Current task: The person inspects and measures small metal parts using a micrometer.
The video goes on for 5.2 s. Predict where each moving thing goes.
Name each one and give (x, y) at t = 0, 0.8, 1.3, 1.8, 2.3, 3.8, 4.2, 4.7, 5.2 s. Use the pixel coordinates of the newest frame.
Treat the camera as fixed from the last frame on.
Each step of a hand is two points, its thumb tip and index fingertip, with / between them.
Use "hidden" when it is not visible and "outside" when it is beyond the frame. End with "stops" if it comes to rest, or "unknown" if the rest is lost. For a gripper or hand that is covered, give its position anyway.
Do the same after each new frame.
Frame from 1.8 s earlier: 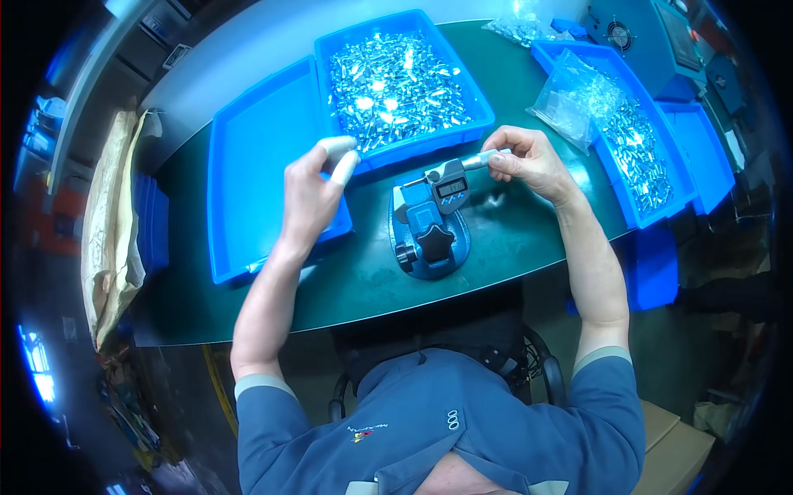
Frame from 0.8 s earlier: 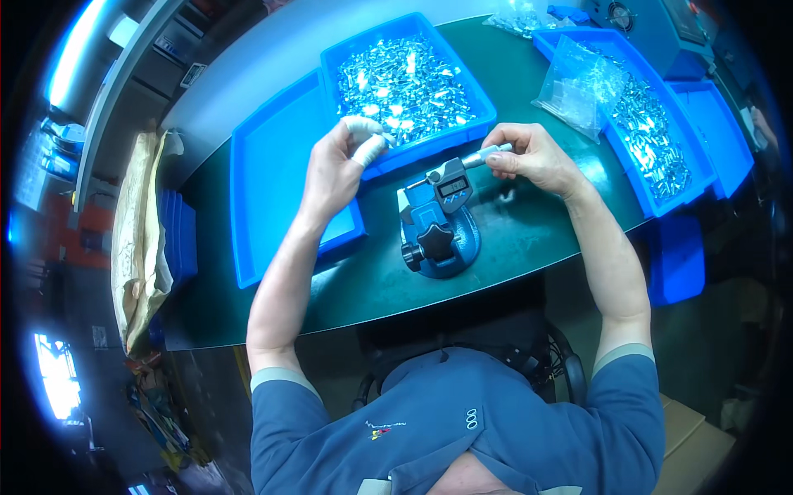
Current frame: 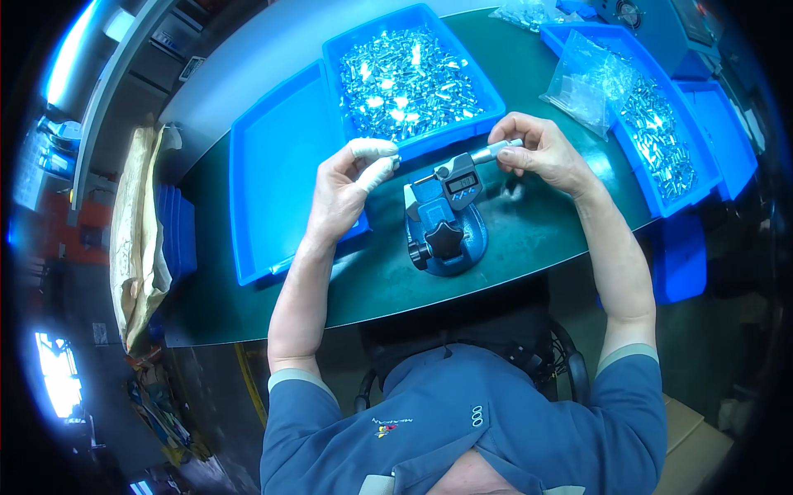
small shiny metal part: (396, 160) (408, 172) (408, 172) (407, 169) (398, 162) (409, 171) (409, 172) (408, 171) (415, 174)
left hand: (390, 166)/(391, 150) (404, 170)/(409, 157) (403, 166)/(409, 157) (405, 174)/(409, 153) (399, 168)/(401, 148) (403, 170)/(408, 154) (405, 174)/(410, 155) (405, 173)/(410, 156) (412, 180)/(416, 161)

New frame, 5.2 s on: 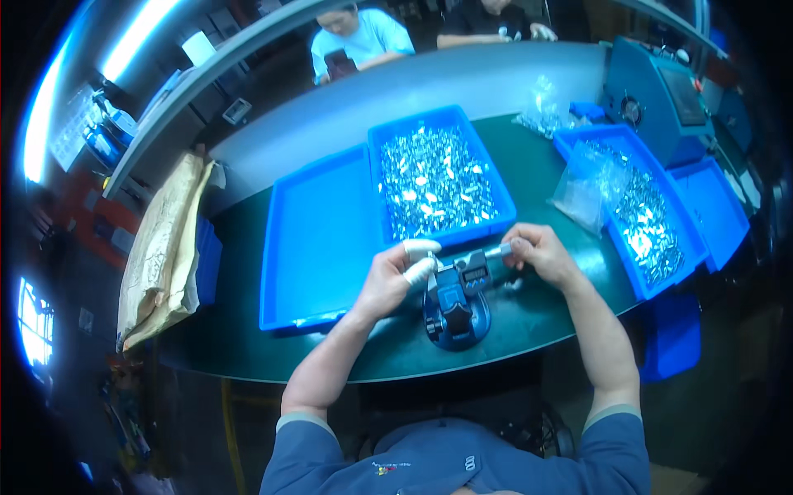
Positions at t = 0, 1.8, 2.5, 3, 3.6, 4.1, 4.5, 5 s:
right hand: (509, 241)/(506, 252) (564, 207)/(535, 205) (556, 206)/(529, 212) (554, 206)/(528, 214) (536, 216)/(515, 224) (514, 230)/(508, 240) (539, 222)/(514, 238) (544, 232)/(518, 247)

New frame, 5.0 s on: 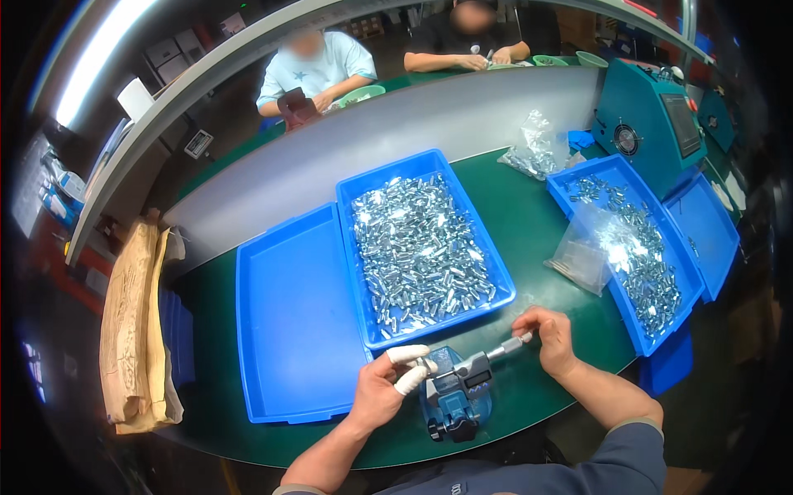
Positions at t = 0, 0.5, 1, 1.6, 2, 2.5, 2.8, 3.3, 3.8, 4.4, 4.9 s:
right hand: (549, 322)/(517, 327) (517, 352)/(508, 343) (514, 323)/(511, 337) (509, 330)/(510, 342) (513, 338)/(507, 337) (508, 336)/(508, 344) stops

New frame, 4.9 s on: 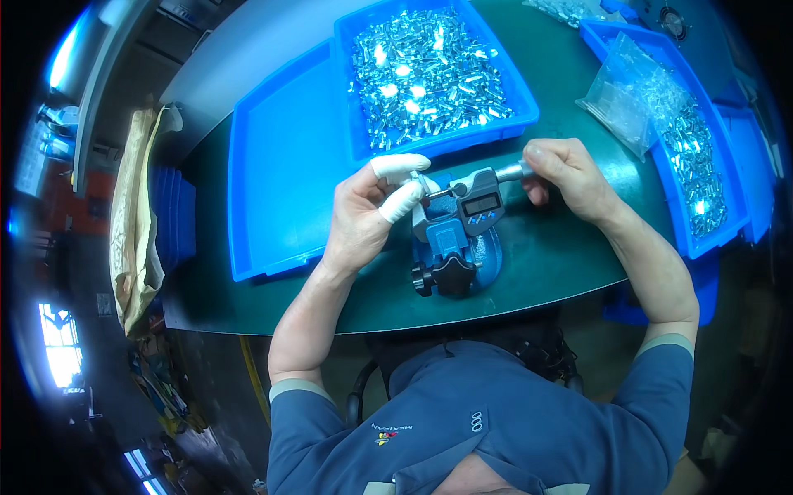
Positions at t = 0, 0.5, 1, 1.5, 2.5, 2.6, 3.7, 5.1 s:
right hand: (527, 164)/(523, 176) (527, 161)/(523, 169) (527, 157)/(529, 178) (525, 181)/(519, 167) (529, 157)/(524, 162) (528, 162)/(524, 167) stops

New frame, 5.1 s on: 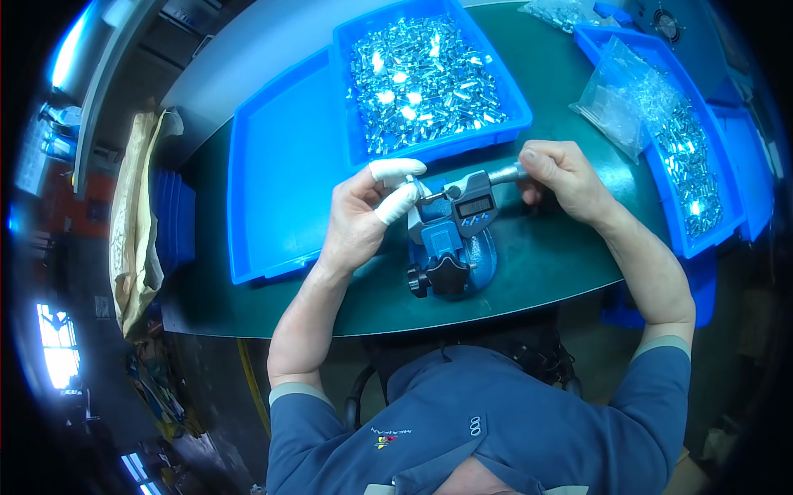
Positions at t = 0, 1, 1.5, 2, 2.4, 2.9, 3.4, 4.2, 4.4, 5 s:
right hand: (520, 167)/(518, 174) (523, 183)/(518, 170) (519, 175)/(518, 173) (518, 170)/(518, 175) (523, 158)/(527, 178) (521, 164)/(523, 176) (521, 157)/(528, 181) (521, 160)/(527, 179) (522, 158)/(529, 181) (521, 169)/(523, 172)

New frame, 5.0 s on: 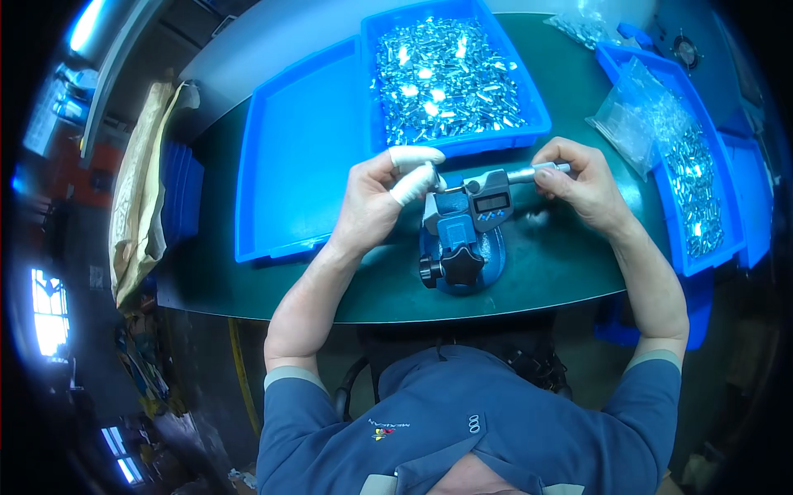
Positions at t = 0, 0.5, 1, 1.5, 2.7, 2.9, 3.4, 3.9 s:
small shiny metal part: (432, 173) (384, 147) (343, 128) stops
left hand: (425, 172)/(432, 155) (351, 123)/(344, 106) (418, 112)/(417, 100) (430, 170)/(428, 155) (432, 180)/(440, 165) stops

